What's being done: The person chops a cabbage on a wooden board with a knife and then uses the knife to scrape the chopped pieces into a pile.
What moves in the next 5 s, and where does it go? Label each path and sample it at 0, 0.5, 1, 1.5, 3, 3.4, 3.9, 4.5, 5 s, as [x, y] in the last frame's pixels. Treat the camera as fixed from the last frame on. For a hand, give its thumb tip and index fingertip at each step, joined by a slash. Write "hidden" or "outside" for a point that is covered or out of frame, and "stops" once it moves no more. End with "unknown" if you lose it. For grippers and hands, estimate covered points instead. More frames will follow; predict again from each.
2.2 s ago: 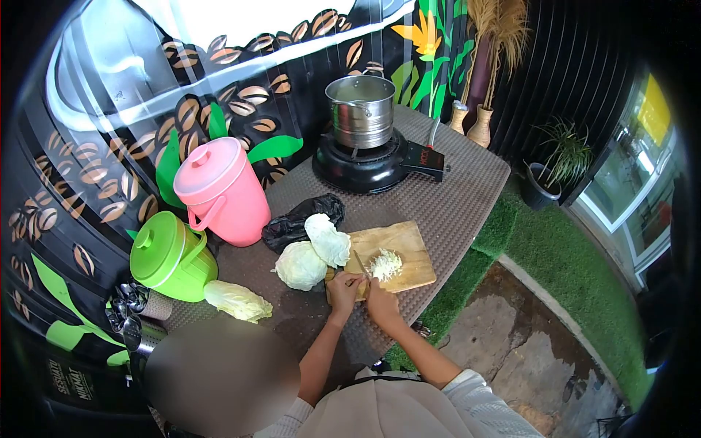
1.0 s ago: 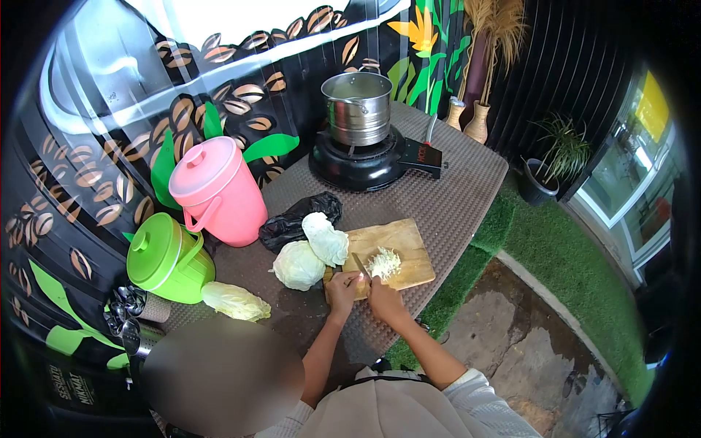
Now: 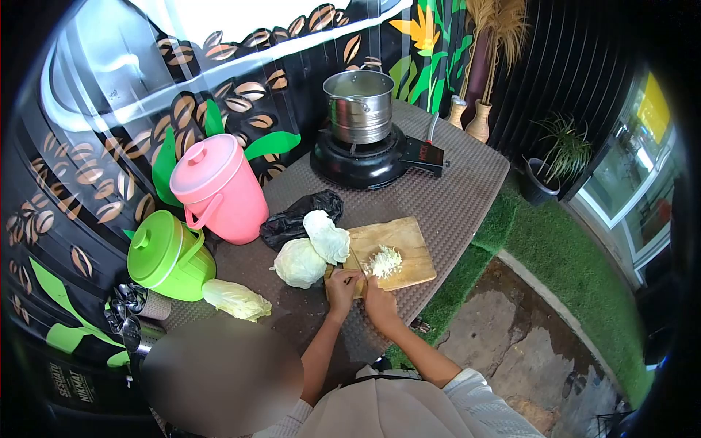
kitchen knife with black handle: [364, 274] [363, 273] [362, 273] [361, 271] [374, 272] [392, 265] [419, 259] [417, 264] [413, 269]
left hand: [358, 276]/[358, 271] [357, 276]/[358, 271] [357, 276]/[357, 272] [357, 276]/[358, 273] [365, 279]/[359, 271] [365, 274]/[364, 268] [383, 257]/[396, 245] [382, 260]/[394, 257] [392, 264]/[393, 258]
right hand: [369, 289]/[374, 286] [369, 290]/[374, 287] [368, 289]/[372, 286] [365, 287]/[371, 282] [378, 287]/[386, 283] [396, 279]/[400, 275] [422, 273]/[427, 272] [420, 277]/[425, 279] [417, 283]/[423, 284]

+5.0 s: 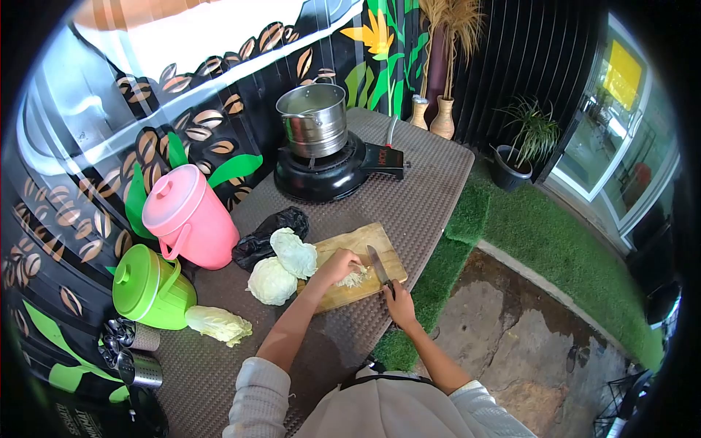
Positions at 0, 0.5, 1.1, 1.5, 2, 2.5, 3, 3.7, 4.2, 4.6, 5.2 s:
kitchen knife with black handle: [381, 274] [392, 272] [381, 270] [380, 265] [376, 270] [374, 271] [371, 265] [370, 270] [368, 271] [368, 270] [362, 265]
shredded cabbage: [352, 275] [362, 269] stops
right hand: [386, 287]/[393, 287] [394, 286]/[400, 288] [387, 290]/[392, 282] [384, 281]/[388, 275] [379, 289]/[384, 283] [376, 290]/[382, 286] [374, 281]/[379, 277] [372, 288]/[378, 283] [370, 291]/[376, 286] [369, 291]/[376, 285] [366, 279]/[372, 275]

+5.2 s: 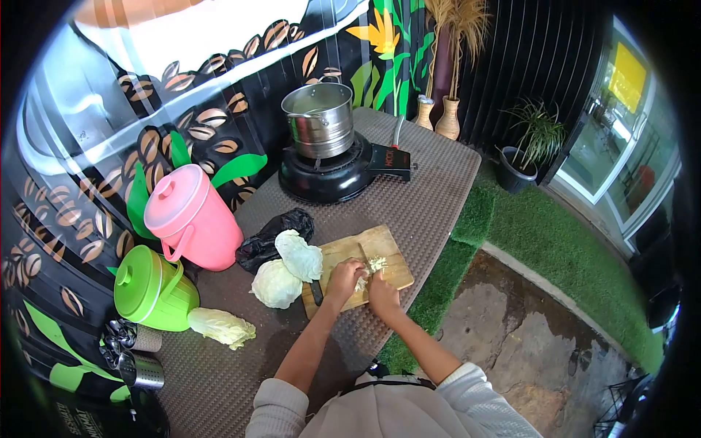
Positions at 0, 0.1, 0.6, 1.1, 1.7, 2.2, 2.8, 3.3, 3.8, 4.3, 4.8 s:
left hand: [363, 272]/[364, 269] [362, 270]/[364, 266] [353, 267]/[356, 262] [352, 285]/[361, 265] [362, 279]/[360, 270] [363, 272]/[362, 268] [358, 270]/[359, 268] [358, 270]/[359, 268] [354, 271]/[358, 269] stops

